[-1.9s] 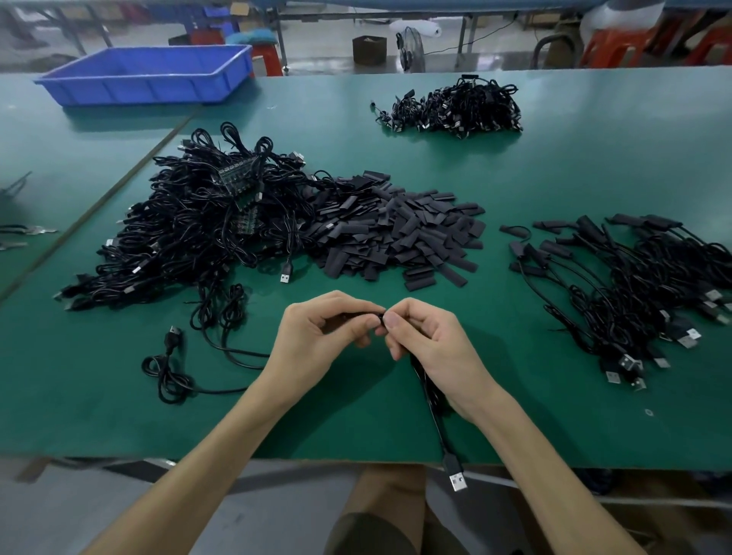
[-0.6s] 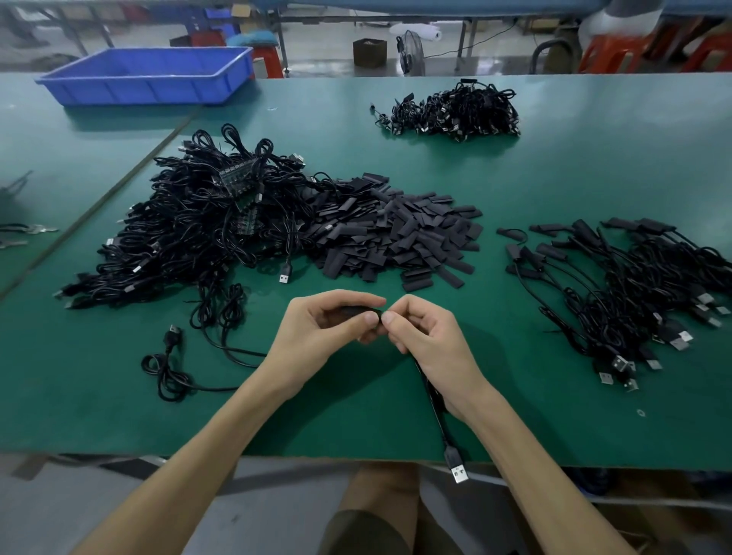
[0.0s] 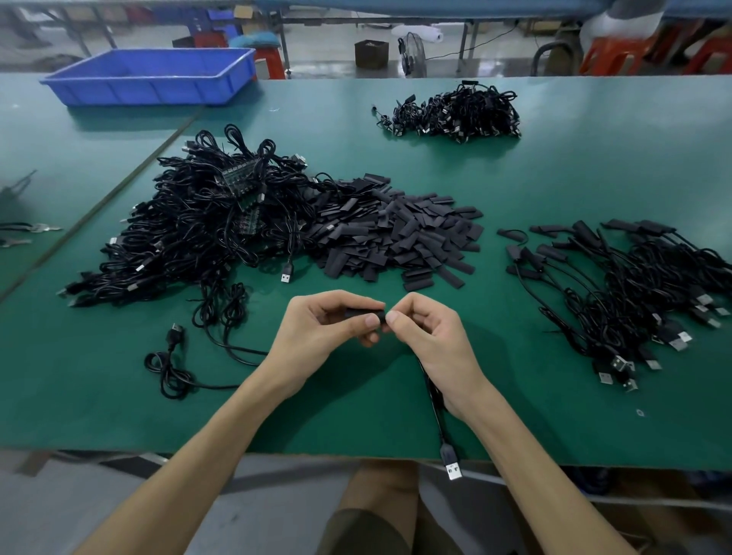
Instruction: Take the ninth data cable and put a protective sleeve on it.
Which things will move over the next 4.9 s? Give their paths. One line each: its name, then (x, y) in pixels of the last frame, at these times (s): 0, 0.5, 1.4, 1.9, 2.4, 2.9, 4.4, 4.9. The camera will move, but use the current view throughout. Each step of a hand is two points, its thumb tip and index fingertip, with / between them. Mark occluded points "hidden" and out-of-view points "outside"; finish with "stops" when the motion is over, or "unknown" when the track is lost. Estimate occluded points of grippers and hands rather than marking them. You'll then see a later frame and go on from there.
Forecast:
left hand: (375, 321)/(380, 308) (375, 326)/(378, 307) (377, 326)/(373, 314) (371, 319)/(377, 306) (373, 318)/(379, 301) (372, 322)/(380, 306) (353, 324)/(370, 313) (365, 329)/(377, 320)

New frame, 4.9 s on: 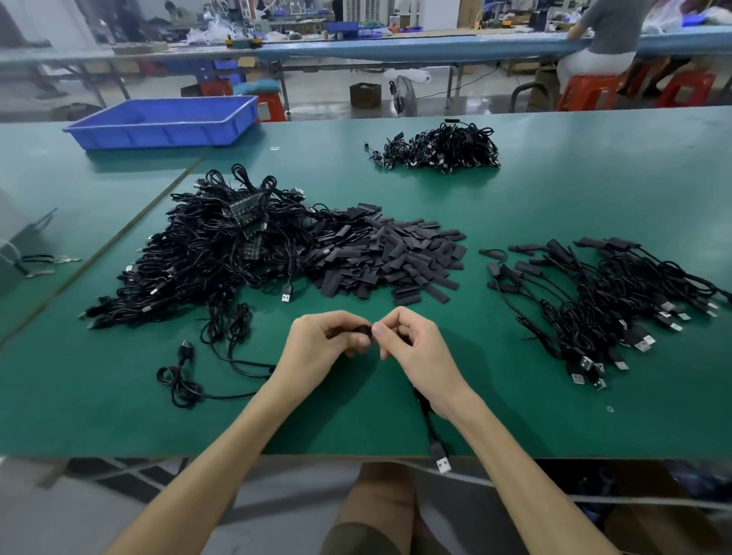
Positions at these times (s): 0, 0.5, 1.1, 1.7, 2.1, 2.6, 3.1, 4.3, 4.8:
left hand: (359, 341)/(369, 332) (359, 335)/(368, 334) (374, 346)/(362, 344) (374, 345)/(355, 340) (373, 344)/(353, 340) (360, 330)/(366, 319) (356, 333)/(366, 323) (370, 334)/(369, 313) (363, 337)/(370, 318)

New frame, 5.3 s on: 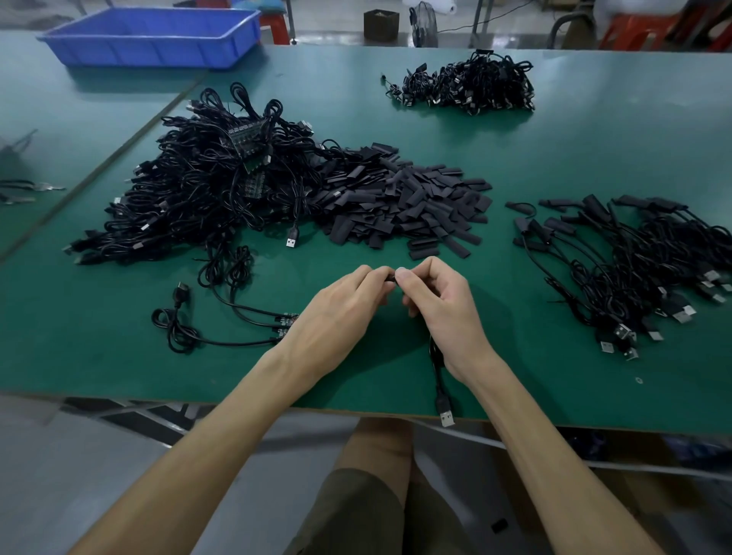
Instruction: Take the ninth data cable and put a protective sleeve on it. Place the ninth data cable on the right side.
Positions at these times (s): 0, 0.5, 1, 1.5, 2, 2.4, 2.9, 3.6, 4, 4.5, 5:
black USB data cable: (436, 352) (435, 354) (436, 344) (437, 342) (439, 322) (448, 314) (592, 255) hidden hidden hidden hidden
flat black protective sleeve: (389, 277) (388, 280) (382, 268) (383, 272) (406, 242) (439, 227) (555, 164) hidden hidden hidden hidden
black USB cable with small circuit board: (240, 268) (240, 268) (240, 268) (240, 268) (240, 268) (240, 268) (240, 268) hidden hidden (291, 306) (286, 310)
black cables joined by circuit board strip: (181, 333) (181, 333) (181, 333) (181, 333) (181, 333) (181, 333) (181, 333) (181, 333) (235, 330) (304, 334) (306, 337)
left hand: (385, 285)/(386, 272) (381, 291)/(391, 271) (366, 271)/(378, 257) (365, 274)/(379, 260) (359, 252)/(373, 250) (457, 323)/(433, 331) (593, 242)/(564, 261) (336, 313)/(331, 294) (315, 323)/(314, 303) (390, 268)/(384, 263) (377, 267)/(379, 268)
right hand: (398, 270)/(402, 290) (392, 276)/(399, 294) (405, 266)/(407, 284) (403, 268)/(404, 283) (426, 253)/(418, 265) (447, 245)/(439, 253) (436, 263)/(421, 256) (426, 259)/(406, 263) (411, 260)/(398, 268) (380, 281)/(384, 287) (383, 275)/(391, 292)

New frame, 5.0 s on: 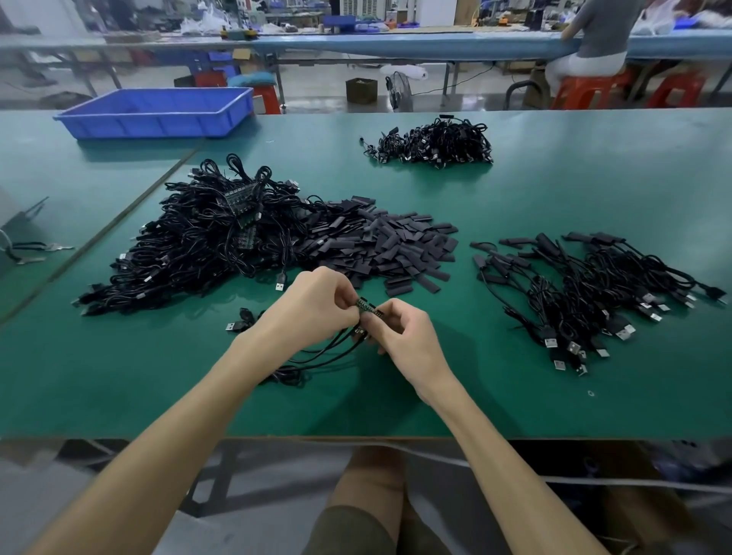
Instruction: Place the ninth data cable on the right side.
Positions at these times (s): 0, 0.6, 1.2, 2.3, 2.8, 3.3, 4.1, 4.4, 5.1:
black USB cable with small circuit board: (274, 349) (267, 324) (269, 324) (282, 328) (336, 326) (363, 349) (373, 348) (384, 337) (386, 340)
black cables joined by circuit board strip: (292, 372) (304, 369) (313, 362) (261, 360) (246, 349) (202, 353) (216, 359) stops
left hand: (355, 306)/(356, 307) (357, 316)/(358, 315) (356, 321)/(357, 319) (391, 307)/(405, 284) (352, 348)/(330, 286) (284, 330)/(284, 325) (401, 344)/(394, 333) (406, 326)/(404, 322) (403, 322)/(400, 350)
right hand: (360, 313)/(369, 328) (360, 318)/(380, 336) (359, 322)/(380, 337) (393, 297)/(379, 304) (433, 296)/(413, 288) (445, 287)/(406, 288) (427, 280)/(389, 287) (414, 277)/(383, 289) (424, 283)/(397, 300)

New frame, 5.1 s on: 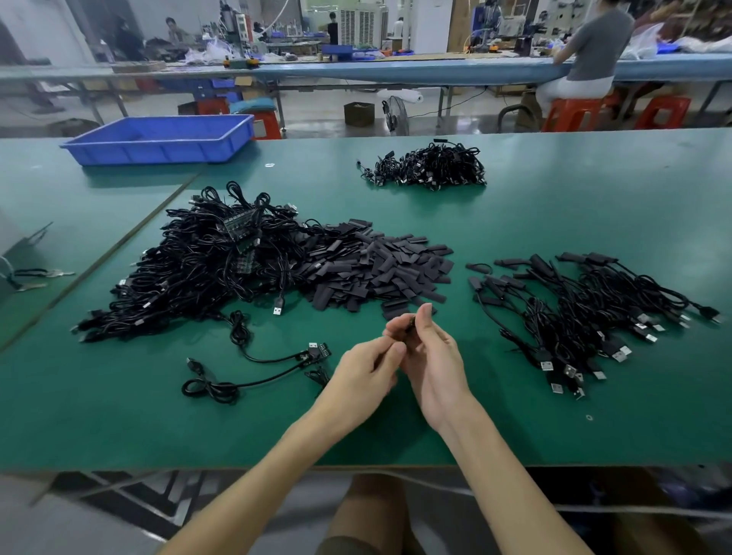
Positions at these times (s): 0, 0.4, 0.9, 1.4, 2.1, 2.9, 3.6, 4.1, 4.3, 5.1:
black USB cable with small circuit board: (383, 364) (362, 379) (364, 382) (365, 383) (362, 386) (362, 387) (367, 386) stops
flat black protective sleeve: hidden hidden hidden (343, 297) (355, 317) (356, 323) (353, 318) (352, 320) stops
left hand: (399, 345)/(397, 374) (343, 313)/(352, 314) (326, 297)/(315, 297) (341, 301)/(347, 300) (351, 311)/(360, 318) (353, 314)/(363, 324) (354, 316)/(362, 314) (351, 319)/(358, 312) (350, 323)/(356, 313) (356, 324)/(364, 313)
right hand: (419, 307)/(393, 325) (447, 308)/(425, 319) (411, 309)/(410, 330) (391, 323)/(385, 335) (380, 328)/(384, 347) (372, 333)/(379, 349) (375, 335)/(382, 342) (378, 328)/(374, 335) (375, 334)/(368, 342) (375, 338)/(371, 351)

